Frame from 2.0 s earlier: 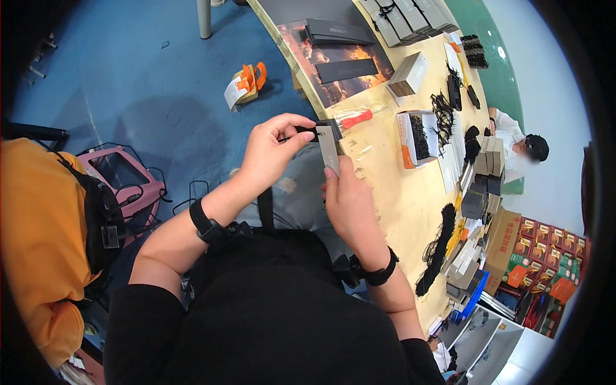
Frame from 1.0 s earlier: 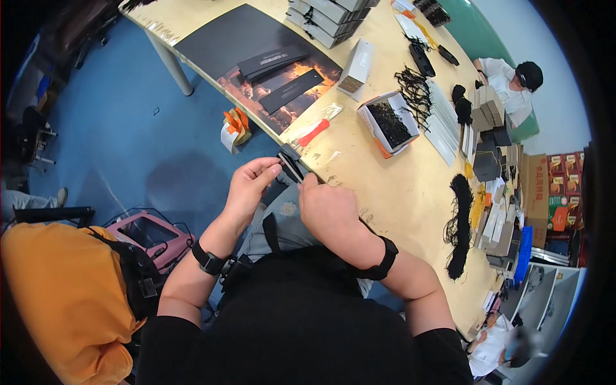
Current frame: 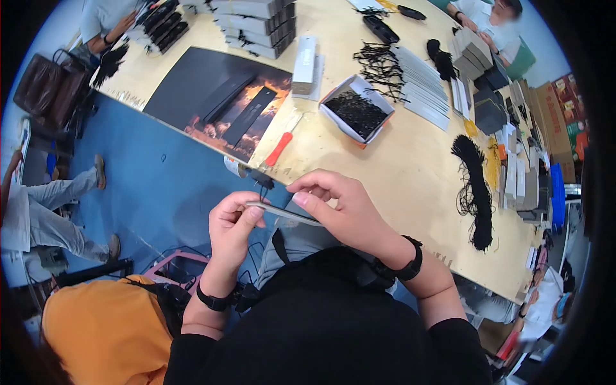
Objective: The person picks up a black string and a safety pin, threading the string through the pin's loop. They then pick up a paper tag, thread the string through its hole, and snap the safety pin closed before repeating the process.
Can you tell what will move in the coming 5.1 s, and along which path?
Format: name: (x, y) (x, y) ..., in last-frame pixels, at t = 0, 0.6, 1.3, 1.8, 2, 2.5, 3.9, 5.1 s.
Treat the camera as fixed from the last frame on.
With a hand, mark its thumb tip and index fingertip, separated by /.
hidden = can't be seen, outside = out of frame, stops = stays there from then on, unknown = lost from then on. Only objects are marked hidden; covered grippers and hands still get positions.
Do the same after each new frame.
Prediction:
gray and black paper tag set: (284, 213) (395, 191) (432, 175) (426, 181) (423, 183) (416, 188) (399, 192) (419, 111)
black string with attached pin: (262, 194) (449, 181) (471, 176) (471, 174) (481, 175) (481, 183) (417, 155) (379, 86)
left hand: (258, 207)/(260, 199) (426, 189)/(427, 182) (446, 174)/(450, 171) (462, 173)/(463, 161) (462, 171)/(461, 148) (458, 197)/(468, 179) (407, 128)/(414, 134) (371, 116)/(367, 116)
right hand: (299, 205)/(295, 192) (469, 175)/(460, 178) (503, 180)/(501, 178) (474, 187)/(474, 169) (480, 182)/(482, 168) (503, 178)/(509, 173) (436, 205)/(445, 197) (382, 95)/(386, 88)

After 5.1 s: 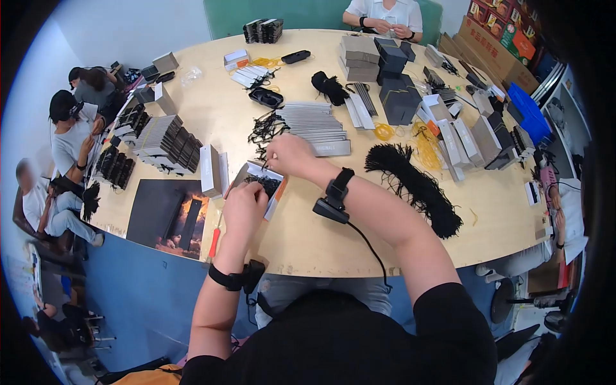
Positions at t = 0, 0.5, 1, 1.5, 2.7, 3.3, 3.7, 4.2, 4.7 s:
black string: hidden hidden hidden (438, 173) (334, 245) (324, 224) (289, 235) (282, 246) (283, 230)
left hand: (261, 191)/(260, 192) (257, 193)/(253, 194) (256, 199)/(252, 204) (255, 206)/(256, 203) (266, 243)/(269, 240) (266, 249)/(268, 245) (273, 241)/(280, 232) (278, 251)/(276, 245) (276, 238)/(251, 198)
right hand: (272, 165)/(272, 157) (349, 193)/(349, 182) (425, 182)/(429, 182) (441, 158)/(443, 161) (346, 213)/(350, 208) (316, 222)/(322, 222) (292, 234)/(293, 238) (286, 240)/(283, 246) (289, 233)/(290, 230)

